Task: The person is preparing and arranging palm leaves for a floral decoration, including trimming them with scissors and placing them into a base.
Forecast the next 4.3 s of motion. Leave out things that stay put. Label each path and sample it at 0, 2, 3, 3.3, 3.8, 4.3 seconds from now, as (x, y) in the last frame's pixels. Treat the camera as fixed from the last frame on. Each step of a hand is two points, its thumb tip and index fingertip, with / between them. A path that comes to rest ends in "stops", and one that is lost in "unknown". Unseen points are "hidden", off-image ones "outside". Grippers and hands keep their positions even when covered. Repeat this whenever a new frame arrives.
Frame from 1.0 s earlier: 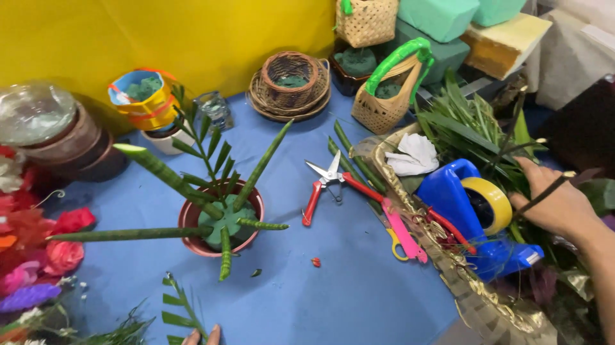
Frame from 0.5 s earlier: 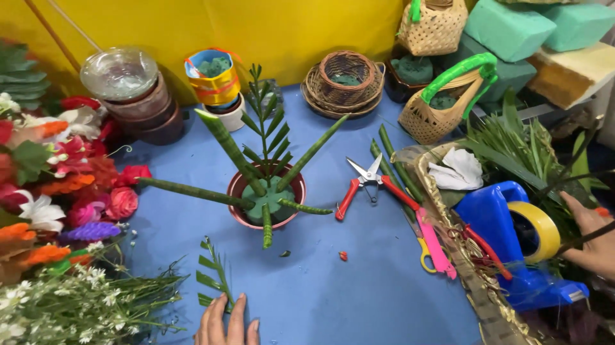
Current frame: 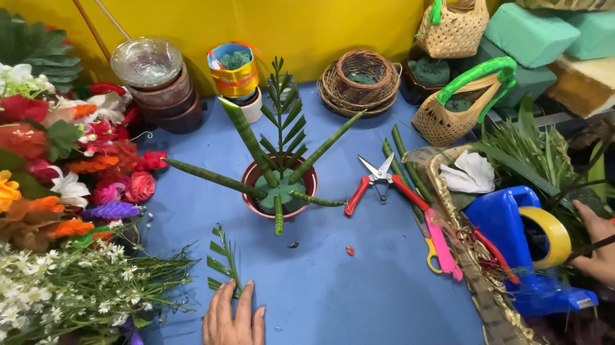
bunch of long green palm leaves: (540, 165) (597, 163) (585, 164) outside outside (604, 173)
left hand: (261, 304)/(251, 284) (355, 271)/(359, 251) stops
right hand: (557, 257)/(576, 199) outside (611, 222)/outside outside outside outside

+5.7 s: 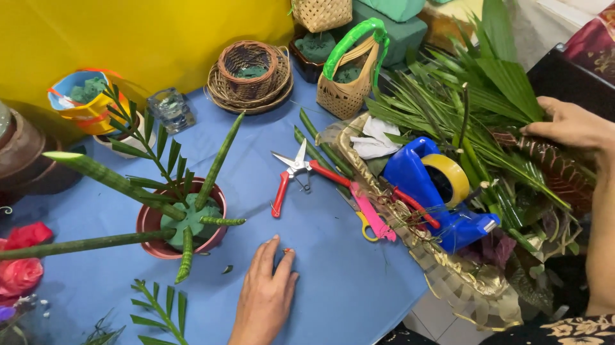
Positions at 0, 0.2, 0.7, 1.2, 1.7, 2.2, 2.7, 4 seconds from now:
bunch of long green palm leaves: (466, 103) (456, 107) (446, 111) (475, 92) (474, 92) (449, 116) stops
small trimmed palm sprig: hidden hidden hidden hidden hidden (528, 106) (582, 106) (281, 244)
left hand: (293, 274)/(290, 252) (293, 273)/(290, 252) (292, 275)/(289, 253) (293, 276)/(290, 253) (292, 274)/(289, 253) (293, 275)/(290, 253) (291, 274)/(288, 251) (282, 270)/(281, 263)
right hand: (522, 129)/(540, 98) (505, 139)/(515, 109) (483, 171)/(493, 109) (521, 134)/(537, 93) (515, 147)/(523, 106) (510, 126)/(516, 111) (579, 78)/(547, 78) (291, 246)/(278, 225)

